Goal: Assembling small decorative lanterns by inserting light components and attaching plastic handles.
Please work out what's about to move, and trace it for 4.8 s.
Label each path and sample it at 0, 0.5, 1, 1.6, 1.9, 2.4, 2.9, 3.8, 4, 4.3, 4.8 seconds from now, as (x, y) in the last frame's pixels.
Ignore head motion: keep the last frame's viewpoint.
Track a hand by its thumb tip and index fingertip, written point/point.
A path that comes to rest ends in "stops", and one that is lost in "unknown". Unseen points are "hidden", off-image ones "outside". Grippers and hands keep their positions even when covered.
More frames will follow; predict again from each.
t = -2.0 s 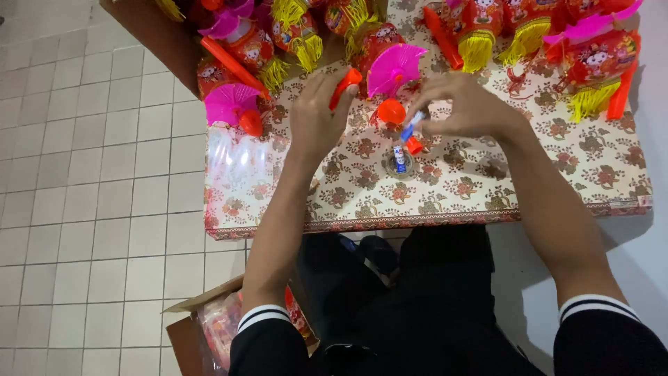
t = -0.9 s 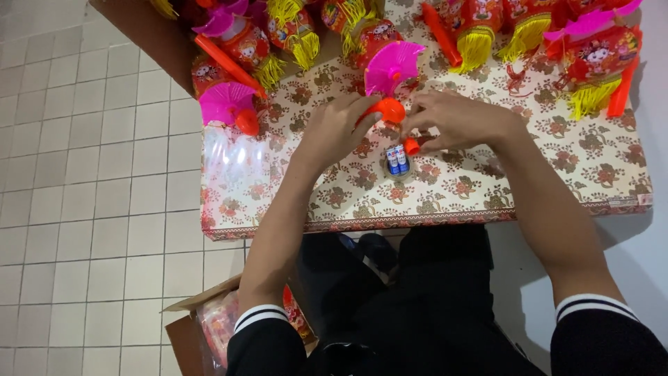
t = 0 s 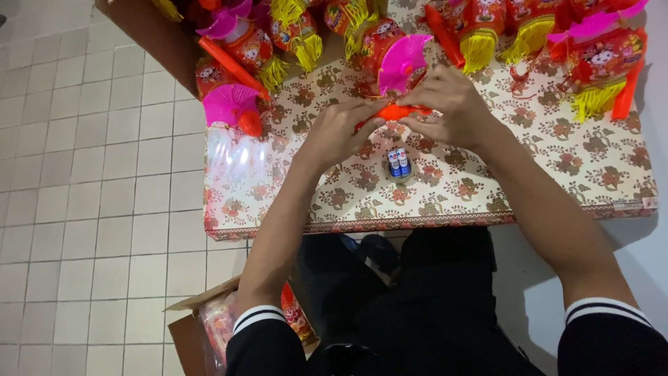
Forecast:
red lantern with pink top: (391, 51) (391, 51) (391, 51) (391, 51) (391, 51) (391, 51) (401, 58) (397, 87) (399, 83) (403, 82) (404, 79)
orange handle tube: (388, 113) (385, 107) (383, 107) (383, 106) (378, 107) (382, 109) (367, 88) (342, 82) (337, 82) (344, 89) (342, 87)
orange handle cap: (417, 110) (418, 106) (418, 104) (418, 100) (417, 100) (418, 103) (398, 76) (331, 49) (320, 50) (327, 59) (323, 57)
left hand: (382, 118)/(385, 104) (387, 122)/(378, 99) (379, 116)/(373, 100) (379, 110)/(372, 107) (378, 121)/(367, 103) (372, 109)/(367, 108) (361, 94)/(355, 90) (386, 109)/(338, 59) (381, 99)/(359, 74) (391, 107)/(364, 73) (389, 105)/(368, 79)
right hand: (403, 120)/(402, 104) (403, 113)/(402, 95) (402, 107)/(407, 95) (402, 107)/(401, 90) (399, 105)/(403, 89) (400, 98)/(408, 96) (431, 75)/(412, 64) (408, 108)/(442, 35) (400, 118)/(410, 44) (407, 104)/(418, 50) (419, 95)/(407, 70)

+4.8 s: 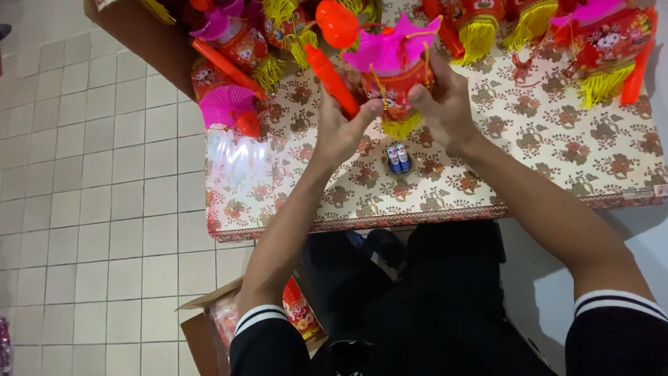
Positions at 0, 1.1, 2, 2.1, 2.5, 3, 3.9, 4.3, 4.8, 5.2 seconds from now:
red lantern with pink top: (397, 73) (371, 55) (328, 43) (337, 42) (346, 53) (369, 59) (352, 48) (392, 75) (403, 69) (403, 72)
orange handle tube: (334, 84) (307, 83) (283, 85) (288, 83) (291, 82) (308, 82) (307, 85) (347, 88) (324, 60) (327, 65)
orange handle cap: (314, 54) (277, 58) (244, 64) (250, 61) (257, 56) (279, 55) (272, 58) (325, 50) (321, 31) (324, 36)
left hand: (383, 100)/(361, 74) (355, 89)/(337, 76) (309, 79)/(297, 71) (321, 78)/(311, 63) (332, 85)/(322, 73) (347, 103)/(338, 74) (328, 77)/(322, 81) (338, 83)/(363, 76) (323, 71)/(336, 66) (323, 72)/(338, 76)
right hand: (412, 89)/(401, 63) (387, 105)/(389, 77) (395, 101)/(390, 98) (398, 90)/(391, 86) (398, 94)/(396, 86) (387, 96)/(385, 88) (392, 93)/(395, 92) (399, 88)/(404, 46) (425, 76)/(435, 43) (420, 76)/(432, 37)

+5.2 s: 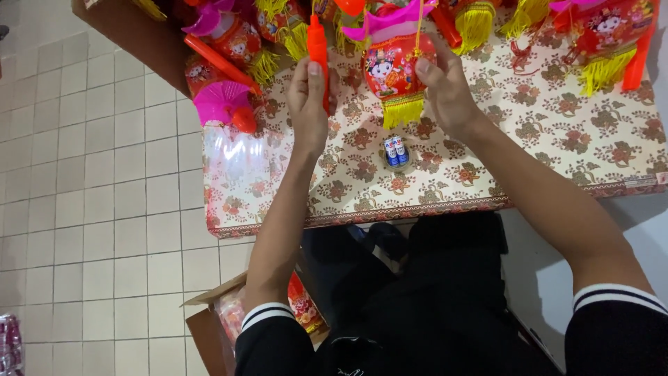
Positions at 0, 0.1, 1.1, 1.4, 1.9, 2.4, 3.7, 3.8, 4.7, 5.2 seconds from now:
red lantern with pink top: (398, 63) (397, 60) (586, 30) (572, 34) (568, 46) stops
orange handle tube: (318, 57) (318, 60) (511, 69) (507, 76) (516, 83) (527, 77) (516, 81) stops
orange handle cap: (315, 28) (316, 31) (501, 29) (502, 41) (501, 47) (503, 46) (500, 52) stops
red lantern with pink top: (214, 88) (214, 88) (214, 88) (214, 88) (214, 88) (214, 88) (243, 98) (246, 96) (217, 105) (245, 120)
orange handle tube: (225, 67) (225, 67) (225, 67) (225, 67) (225, 67) (225, 67) hidden hidden (393, 94) (384, 100)
orange handle cap: (192, 41) (192, 41) (192, 41) (192, 41) (192, 41) (192, 41) hidden hidden (362, 101) (359, 105)
red lantern with pink top and handle: (612, 25) (612, 25) (612, 25) (612, 25) (610, 14) (609, 17) (631, 16) stops
left hand: (316, 65)/(331, 69) (310, 63)/(336, 70) (537, 59)/(492, 23) (530, 71)/(500, 39) (533, 61)/(512, 60) (540, 68)/(518, 45) (235, 92)/(232, 90) (234, 91)/(231, 81) (229, 119)/(226, 130) (246, 131)/(235, 133)
right hand: (415, 67)/(427, 27) (411, 65)/(408, 38) (559, 46)/(624, 1) (542, 54)/(597, 15) (626, 25)/outside (616, 41)/outside (304, 126)/(304, 99) (312, 124)/(301, 85) (380, 107)/(364, 94) (372, 104)/(369, 95)

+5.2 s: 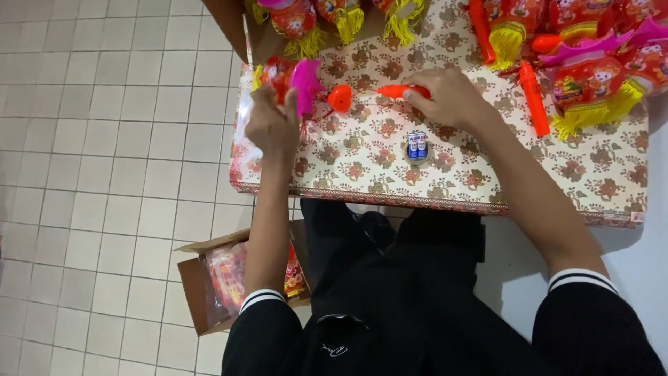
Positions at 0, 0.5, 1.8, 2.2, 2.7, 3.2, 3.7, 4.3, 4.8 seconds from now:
red lantern with pink top: (286, 81) (300, 81) stops
orange handle tube: (411, 92) (418, 84) (424, 78) (416, 75) (417, 76) (413, 78) (419, 81) (404, 72) (389, 64)
orange handle cap: (388, 91) hidden (403, 78) (397, 74) (397, 76) (396, 77) (395, 86) hidden hidden
left hand: (289, 91)/(276, 91) (409, 67)/(401, 64) (401, 78)/(400, 72) (401, 77)/(398, 68) (405, 78)/(399, 73) (402, 77)/(401, 72) (396, 68)/(383, 94) (412, 76)/(418, 65) (394, 66)/(394, 62)
right hand: (405, 92)/(402, 84) (409, 86)/(412, 80) (418, 78)/(424, 73) (421, 73)/(418, 68) (421, 76)/(418, 65) (413, 85)/(410, 68) (426, 85)/(428, 81) (408, 93)/(418, 67) (417, 144)/(413, 135)

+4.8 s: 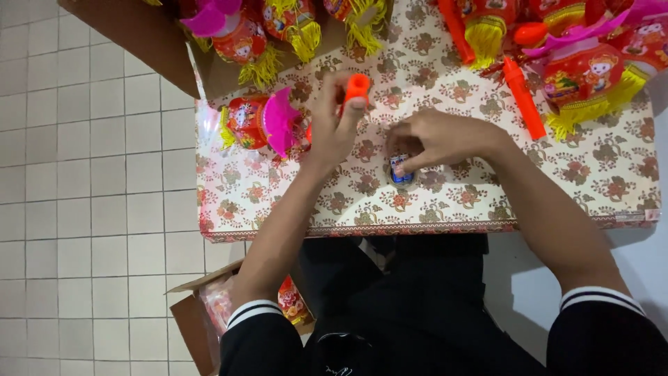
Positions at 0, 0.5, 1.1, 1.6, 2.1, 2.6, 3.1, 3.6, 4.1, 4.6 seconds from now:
blue and white battery: (405, 168) (417, 113) hidden hidden hidden hidden hidden hidden hidden hidden
blue and white battery: (396, 169) (409, 110) hidden hidden hidden hidden hidden hidden hidden hidden
orange handle tube: (356, 91) (375, 94) (385, 103) (388, 104) (391, 100) (433, 92) (403, 98) (405, 103) (411, 108) (407, 111)
orange handle cap: hidden hidden hidden hidden hidden (363, 102) (375, 99) (382, 104) (384, 111) (386, 115)
left hand: (361, 95)/(362, 86) (382, 98)/(384, 81) (393, 113)/(396, 95) (394, 114)/(400, 92) (389, 109)/(398, 94) (366, 112)/(351, 96) (377, 109)/(388, 91) (376, 110)/(388, 102) (386, 121)/(397, 100) (388, 125)/(397, 104)
right hand: (401, 173)/(395, 161) (418, 107)/(416, 96) (403, 102)/(406, 85) (418, 88)/(440, 85) (395, 112)/(394, 83) (441, 55)/(423, 56) (398, 100)/(392, 92) (396, 110)/(399, 96) (401, 114)/(407, 102) (401, 117)/(404, 109)

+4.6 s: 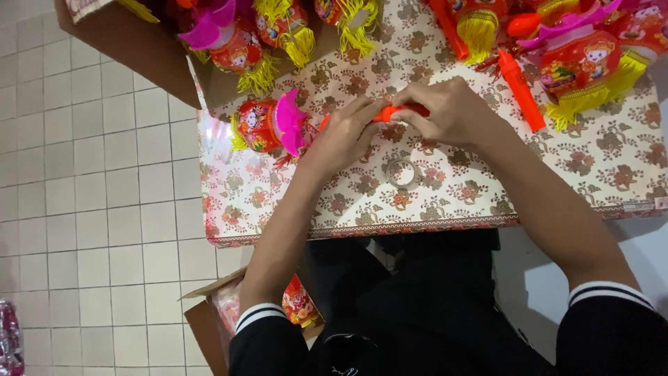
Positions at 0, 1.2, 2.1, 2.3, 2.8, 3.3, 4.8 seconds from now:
orange handle cap: (380, 115) (375, 116) (375, 115) (376, 116) (377, 121) (374, 120) (366, 104)
left hand: (383, 126)/(391, 104) (383, 125)/(387, 105) (378, 124)/(379, 105) (378, 125)/(379, 106) (380, 130)/(386, 108) (381, 130)/(384, 110) (370, 110)/(370, 90)
right hand: (395, 116)/(398, 108) (399, 117)/(396, 113) (393, 115)/(390, 111) (390, 121)/(387, 108) (397, 122)/(392, 108) (399, 111)/(402, 128) (407, 87)/(403, 102)

